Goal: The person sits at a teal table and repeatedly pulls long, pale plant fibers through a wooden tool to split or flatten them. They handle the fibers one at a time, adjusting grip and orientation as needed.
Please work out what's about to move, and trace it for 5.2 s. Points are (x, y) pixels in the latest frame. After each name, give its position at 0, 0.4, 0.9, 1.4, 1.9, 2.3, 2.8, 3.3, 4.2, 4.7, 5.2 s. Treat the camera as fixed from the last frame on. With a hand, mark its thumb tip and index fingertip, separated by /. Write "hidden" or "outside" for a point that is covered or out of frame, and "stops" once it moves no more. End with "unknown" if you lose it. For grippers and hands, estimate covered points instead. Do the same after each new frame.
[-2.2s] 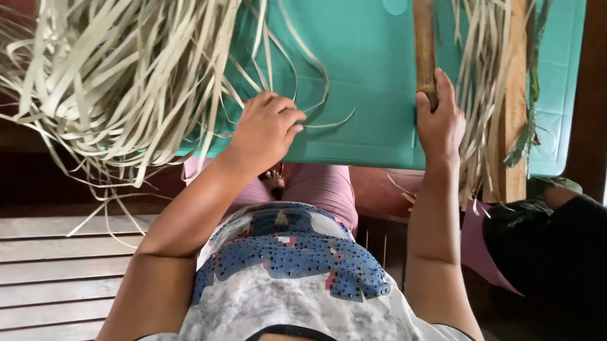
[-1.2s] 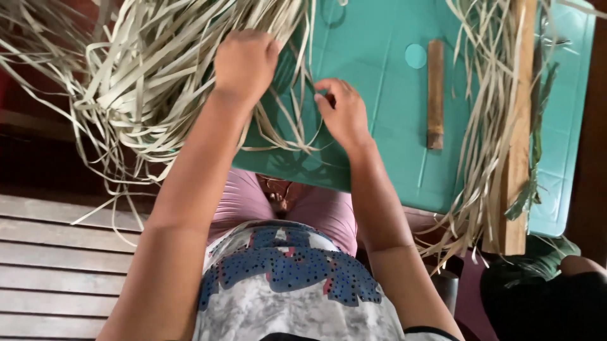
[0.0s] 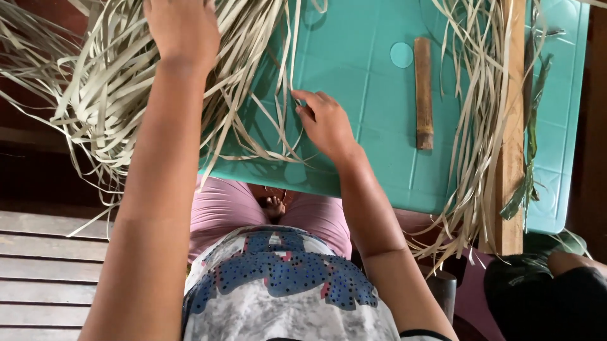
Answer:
flat bamboo scraping stick: (423, 93) (423, 93) (423, 93) (423, 93) (423, 93) (423, 93) (425, 87) (372, 114) (446, 127) (302, 183) (352, 138)
single long pale fiber strip: hidden hidden (299, 65) (283, 117) (346, 71) (395, 79) (357, 100) (391, 107) (369, 92) (366, 91) (363, 91)
right hand: (302, 108)/(293, 93) (300, 109)/(293, 93) (303, 92)/(300, 82) (269, 179)/(265, 186) (339, 98)/(325, 90) (380, 106)/(358, 92) (411, 109)/(432, 88) (367, 128)/(364, 129) (456, 133)/(422, 146) (312, 197)/(304, 209) (353, 134)/(325, 142)

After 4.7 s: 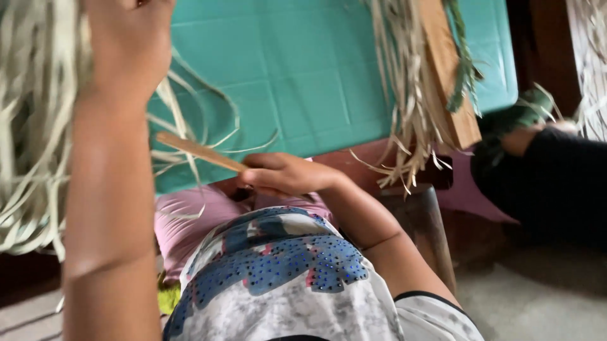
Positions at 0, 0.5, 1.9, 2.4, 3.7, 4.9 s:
flat bamboo scraping stick: (226, 164) (264, 94) (246, 75) (307, 57) (306, 63) (265, 59)
single long pale fiber strip: (257, 33) (249, 33) (328, 47) (270, 27) (253, 75) (266, 20)
left hand: outside/(161, 18) (239, 49)/(202, 20) (245, 91)/(241, 94) (220, 67)/(225, 71) (180, 78)/(179, 79) (271, 59)/(261, 71)
right hand: (244, 175)/(247, 188) (261, 89)/(241, 108) (258, 82)/(253, 102) (328, 45)/(302, 79) (304, 70)/(303, 41) (263, 101)/(281, 96)

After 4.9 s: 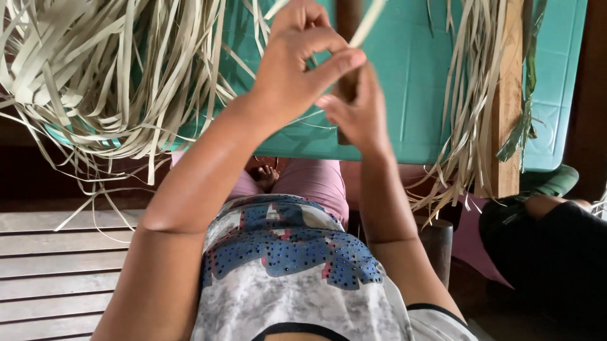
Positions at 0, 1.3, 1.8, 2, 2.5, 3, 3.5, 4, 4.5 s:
flat bamboo scraping stick: (347, 57) (437, 76) (390, 70) (310, 88) (425, 77) (311, 91) (309, 91) (304, 93) (286, 106)
single long pale fiber strip: (368, 21) (364, 76) (416, 54) (402, 72) (392, 88) (437, 81) (436, 57) (441, 45) (412, 96)
left hand: (361, 58)/(344, 67) (268, 85)/(272, 96) (291, 103)/(293, 116) (302, 105)/(300, 116) (265, 106)/(267, 125) (302, 113)/(300, 122) (296, 109)/(300, 126) (274, 114)/(279, 129) (281, 116)/(279, 128)
right hand: (327, 96)/(342, 95) (454, 69)/(416, 94) (390, 66)/(364, 87) (309, 104)/(312, 108) (406, 88)/(395, 102) (316, 97)/(313, 121) (323, 94)/(319, 112) (306, 103)/(303, 118) (287, 113)/(287, 135)

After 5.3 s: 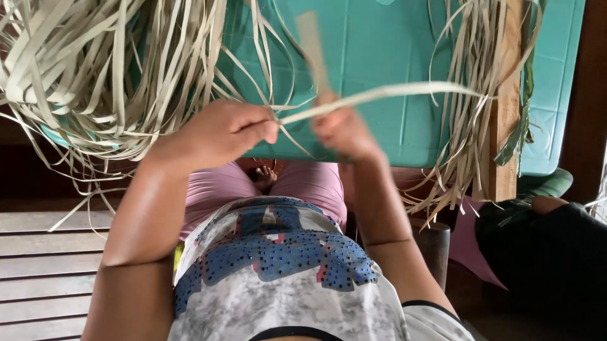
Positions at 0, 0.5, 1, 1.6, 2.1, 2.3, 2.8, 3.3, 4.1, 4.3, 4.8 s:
flat bamboo scraping stick: (323, 91) (386, 71) (309, 98) (310, 94) (305, 92) (304, 99) (320, 91) (331, 91) (309, 93) (391, 71) (356, 81)
single long pale fiber strip: (417, 88) (372, 69) (357, 92) (410, 76) (390, 72) (369, 68) (387, 80) (395, 81) (358, 71) (337, 95) (319, 110)
left hand: (271, 128)/(272, 143) (203, 148)/(210, 162) (281, 109)/(284, 120) (298, 119)/(299, 125) (285, 115)/(290, 128) (286, 115)/(291, 127) (278, 117)/(281, 134) (284, 117)/(282, 130) (297, 118)/(298, 130) (277, 118)/(278, 131) (260, 117)/(270, 127)
right hand: (333, 104)/(329, 105) (405, 67)/(366, 89) (315, 99)/(312, 128) (311, 106)/(309, 131) (304, 116)/(305, 123) (306, 109)/(307, 131) (340, 101)/(320, 111) (332, 99)/(321, 112) (313, 104)/(309, 120) (402, 64)/(366, 87) (344, 100)/(342, 123)

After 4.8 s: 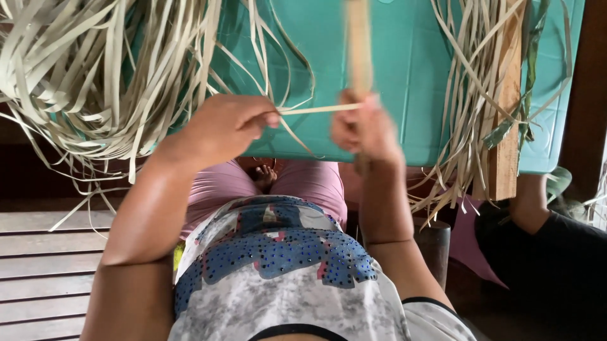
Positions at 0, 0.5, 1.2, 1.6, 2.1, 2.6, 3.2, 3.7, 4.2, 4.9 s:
flat bamboo scraping stick: (360, 81) (336, 83) (326, 67) (398, 80) (301, 84) stops
single long pale fiber strip: (322, 109) (286, 50) (276, 64) (247, 36) (347, 49) (415, 53) (370, 42) (363, 35) (364, 32) (361, 49)
left hand: (264, 116)/(274, 126) (300, 65)/(300, 50) (304, 69)/(313, 78) (226, 4)/(239, 28) (292, 84)/(300, 82) (317, 74)/(333, 87) (321, 75)/(334, 78) (319, 45)/(326, 62) (329, 88)/(325, 87) (343, 103)/(331, 100)
right hand: (347, 99)/(345, 121) (334, 91)/(336, 103) (320, 80)/(306, 75) (386, 101)/(378, 115) (363, 41)/(333, 20) (377, 66)/(348, 63) (324, 79)/(310, 51) (354, 62)/(336, 77) (361, 45)/(344, 40) (370, 47)/(351, 45)

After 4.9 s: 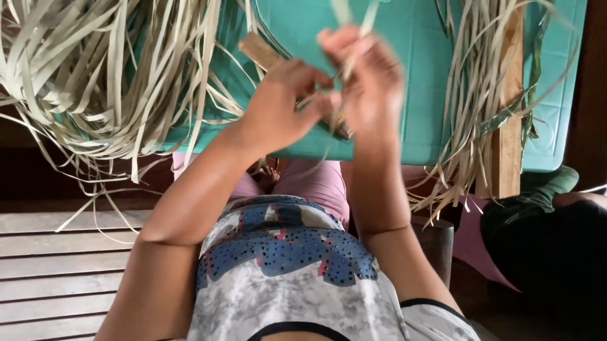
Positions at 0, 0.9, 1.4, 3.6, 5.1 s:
single long pale fiber strip: (356, 47) (345, 71) (340, 63) (350, 77) (377, 46)
left hand: (339, 102)/(328, 100) (343, 109)/(337, 114) (343, 85)/(337, 83) outside (368, 61)/(383, 46)
right hand: (363, 45)/(345, 43) (358, 36)/(342, 32) (352, 34)/(339, 26) outside outside

